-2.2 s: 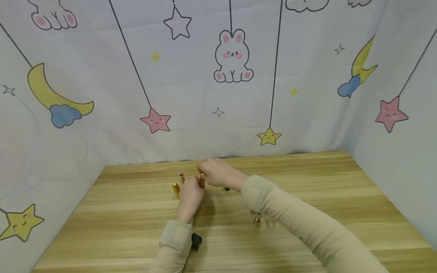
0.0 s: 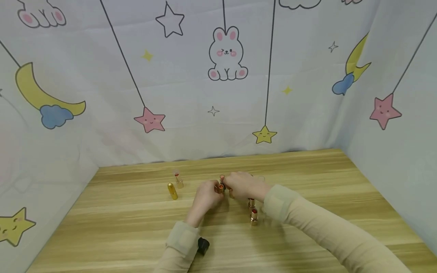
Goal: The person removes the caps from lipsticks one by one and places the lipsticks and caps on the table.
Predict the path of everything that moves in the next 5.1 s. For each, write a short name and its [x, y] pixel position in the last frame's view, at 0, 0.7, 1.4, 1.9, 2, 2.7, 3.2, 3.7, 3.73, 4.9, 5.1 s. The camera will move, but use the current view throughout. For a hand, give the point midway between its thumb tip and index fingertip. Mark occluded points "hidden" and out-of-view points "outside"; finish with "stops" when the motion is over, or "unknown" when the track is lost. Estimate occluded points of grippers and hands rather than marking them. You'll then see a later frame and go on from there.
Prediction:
left hand: [217, 193] [216, 194] [214, 196] [207, 197] [205, 197] [186, 201] [175, 202] [169, 199] [169, 198] [170, 194] [171, 194]
right hand: [228, 189] [227, 190] [225, 183] [219, 177] [217, 177] [199, 179] [186, 181] [172, 183] [172, 183] [165, 186] [166, 185]

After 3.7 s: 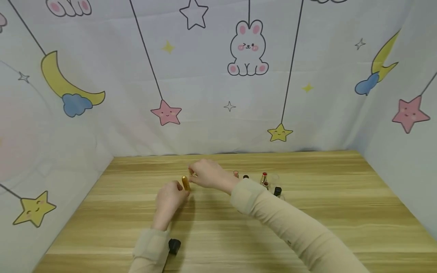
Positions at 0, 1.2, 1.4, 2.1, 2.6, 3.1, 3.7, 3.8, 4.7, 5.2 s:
gold lipstick tube: [186, 188] [181, 183] [181, 183] [186, 184] [194, 186] [199, 189] [207, 191] [208, 191] [222, 193] [229, 194]
gold lipstick cap: [185, 182] [181, 179] [182, 179] [188, 180] [197, 182] [202, 183] [212, 182] [217, 181] [241, 196] [245, 200]
left hand: [183, 192] [184, 187] [185, 187] [187, 189] [196, 189] [198, 192] [205, 195] [206, 195] [221, 197] [226, 201]
right hand: [187, 177] [180, 179] [181, 179] [184, 179] [191, 178] [196, 177] [207, 178] [210, 179] [234, 192] [241, 198]

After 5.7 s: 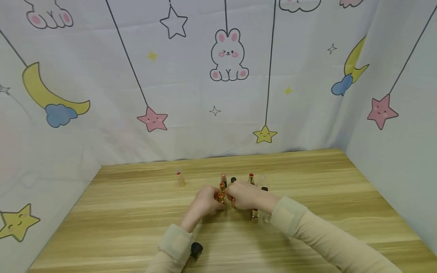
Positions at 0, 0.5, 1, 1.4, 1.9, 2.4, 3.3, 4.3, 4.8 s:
left hand: [217, 204] [218, 205] [215, 203] [211, 201] [198, 194] [179, 192] [177, 181] stops
right hand: [229, 201] [230, 201] [230, 198] [226, 190] [208, 181] [188, 176] [172, 170] [175, 172] [176, 172]

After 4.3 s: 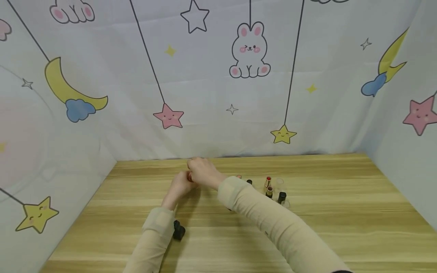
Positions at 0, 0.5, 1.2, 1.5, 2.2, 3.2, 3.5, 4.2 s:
red lipstick with rose-gold base: [189, 177] [191, 178] [193, 180] [197, 184] [201, 194] [227, 212] [232, 215] [235, 216]
clear lipstick cap: hidden hidden hidden [199, 175] [212, 183] [250, 209] [250, 215] [249, 218]
left hand: [192, 182] [192, 183] [191, 185] [193, 189] [199, 201] [225, 218] [229, 220] [232, 221]
right hand: [190, 171] [191, 171] [190, 172] [192, 175] [204, 182] [241, 209] [244, 214] [243, 215]

